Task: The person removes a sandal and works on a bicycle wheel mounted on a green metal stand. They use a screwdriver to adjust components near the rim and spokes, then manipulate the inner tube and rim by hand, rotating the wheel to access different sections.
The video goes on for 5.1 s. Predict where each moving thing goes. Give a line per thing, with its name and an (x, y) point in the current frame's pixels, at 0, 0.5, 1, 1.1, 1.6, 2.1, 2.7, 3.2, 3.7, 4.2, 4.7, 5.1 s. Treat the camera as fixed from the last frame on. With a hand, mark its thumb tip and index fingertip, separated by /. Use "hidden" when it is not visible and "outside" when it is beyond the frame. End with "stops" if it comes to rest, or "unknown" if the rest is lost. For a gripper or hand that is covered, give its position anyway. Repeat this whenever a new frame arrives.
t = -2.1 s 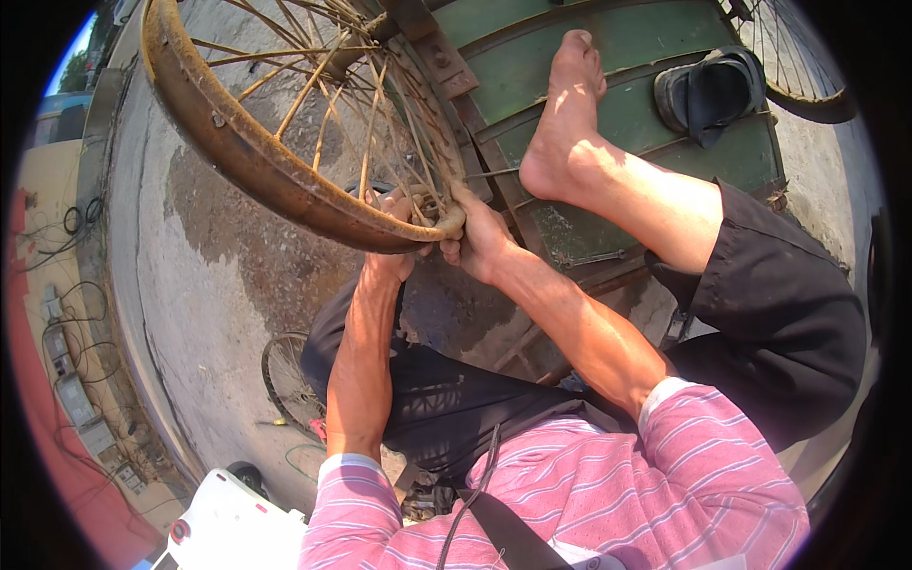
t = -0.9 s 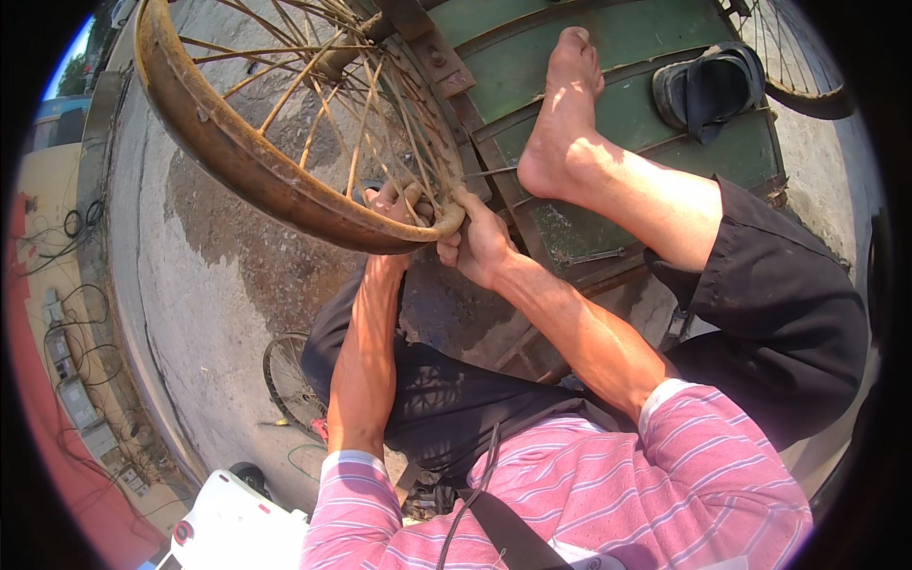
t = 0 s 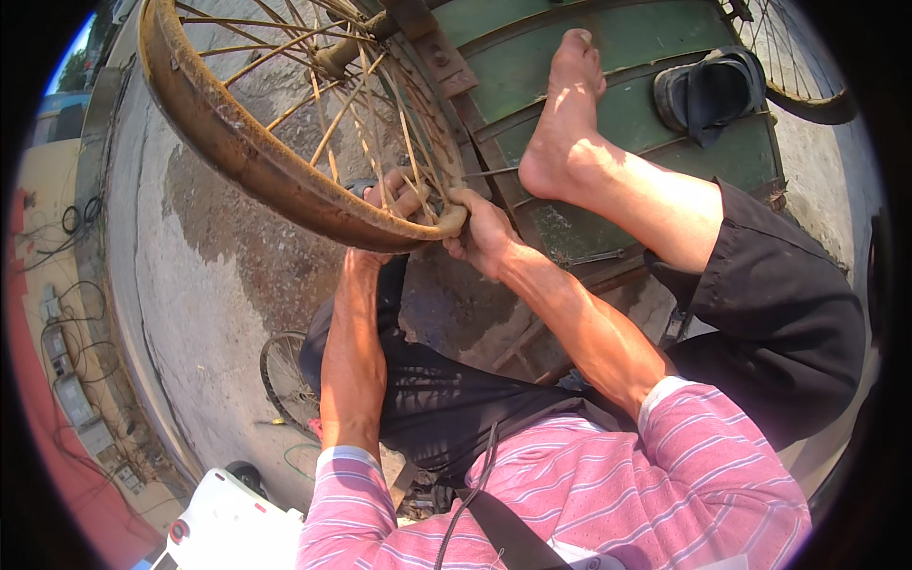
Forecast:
left hand: (428, 205)/(428, 191) (428, 197)/(429, 185) (439, 202)/(434, 189) (440, 202)/(433, 192) (456, 201)/(433, 189) (445, 190)/(431, 172) (450, 192)/(443, 181) (441, 206)/(434, 173) (422, 181)/(436, 184) (450, 182)/(443, 177) (444, 190)/(441, 178) (445, 210)/(446, 185)

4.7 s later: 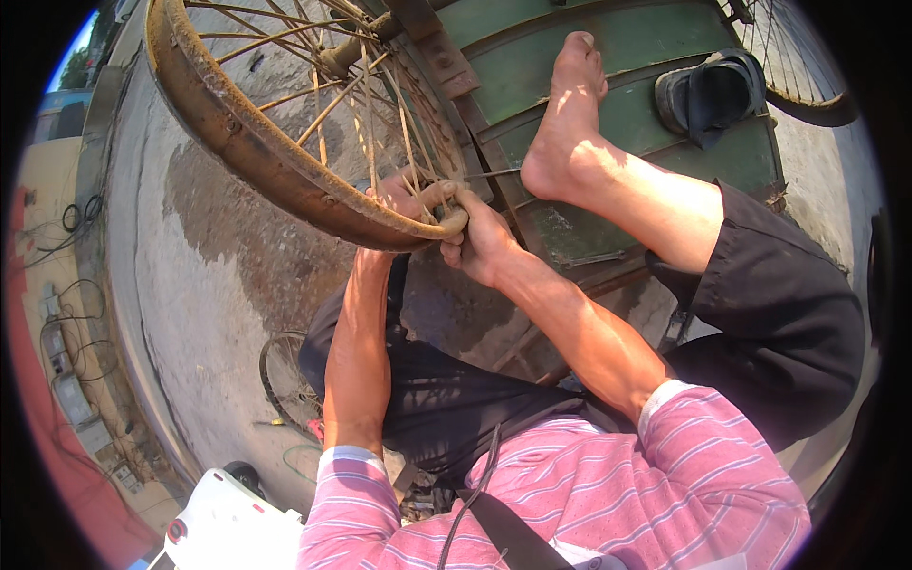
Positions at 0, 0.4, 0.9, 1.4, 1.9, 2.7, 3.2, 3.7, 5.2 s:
left hand: (444, 192)/(440, 180) (444, 211)/(445, 187) (419, 199)/(438, 176) (424, 196)/(435, 181) (434, 183)/(434, 182) (445, 190)/(427, 174) (419, 200)/(442, 171) (435, 191)/(439, 183) (450, 179)/(427, 184)

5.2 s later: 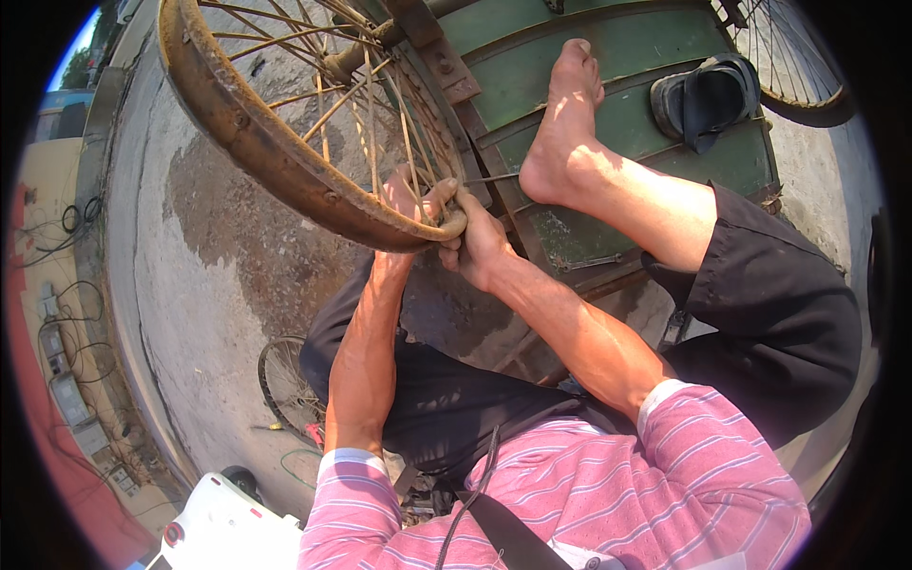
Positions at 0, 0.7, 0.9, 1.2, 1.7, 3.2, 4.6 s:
left hand: (452, 183)/(430, 188) (424, 192)/(426, 185) stops

